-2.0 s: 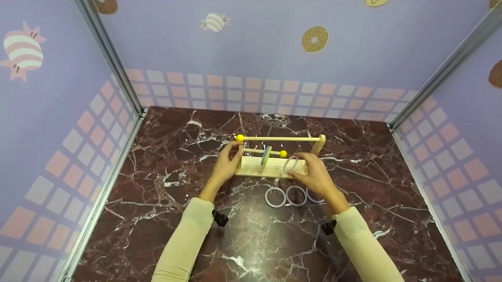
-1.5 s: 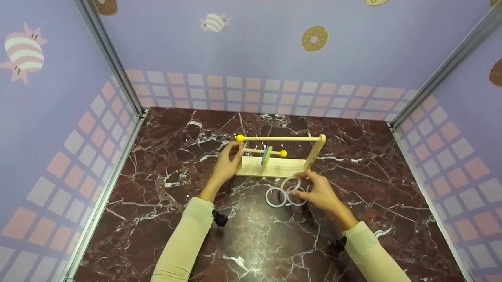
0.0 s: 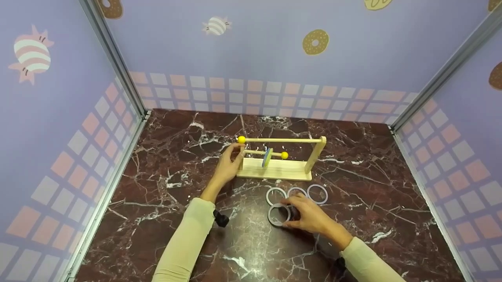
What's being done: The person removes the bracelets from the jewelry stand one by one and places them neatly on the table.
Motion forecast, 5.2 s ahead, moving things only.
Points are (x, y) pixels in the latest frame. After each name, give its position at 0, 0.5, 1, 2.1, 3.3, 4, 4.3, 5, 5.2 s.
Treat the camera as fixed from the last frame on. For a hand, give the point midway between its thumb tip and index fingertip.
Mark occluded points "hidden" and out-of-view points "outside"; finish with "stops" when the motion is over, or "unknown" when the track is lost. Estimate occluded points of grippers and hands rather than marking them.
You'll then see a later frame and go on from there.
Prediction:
right hand: (279, 211) (278, 213) (277, 213) (277, 215) (267, 155) (264, 152) (264, 154) (269, 154) (274, 153)

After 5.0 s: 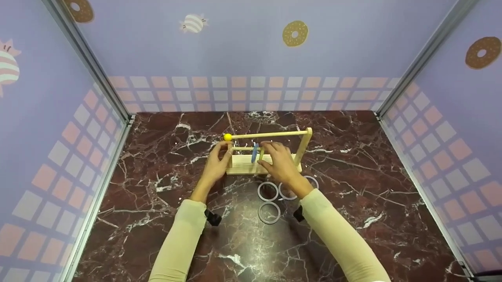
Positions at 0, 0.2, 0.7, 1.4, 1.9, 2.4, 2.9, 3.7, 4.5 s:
yellow-green bracelet: (260, 154) (266, 154) (287, 163) (293, 200) (293, 207) stops
right hand: (257, 150) (262, 148) (282, 158) (292, 195) (292, 204) (292, 208) (290, 206) (259, 152) (254, 152)

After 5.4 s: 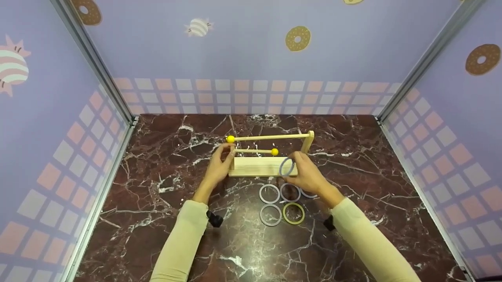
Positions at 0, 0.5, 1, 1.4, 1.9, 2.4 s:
blue bracelet: (287, 167) (309, 183) (315, 197) (318, 204) (318, 207) (315, 207)
right hand: (284, 166) (304, 180) (313, 195) (315, 202) (313, 204) (310, 204)

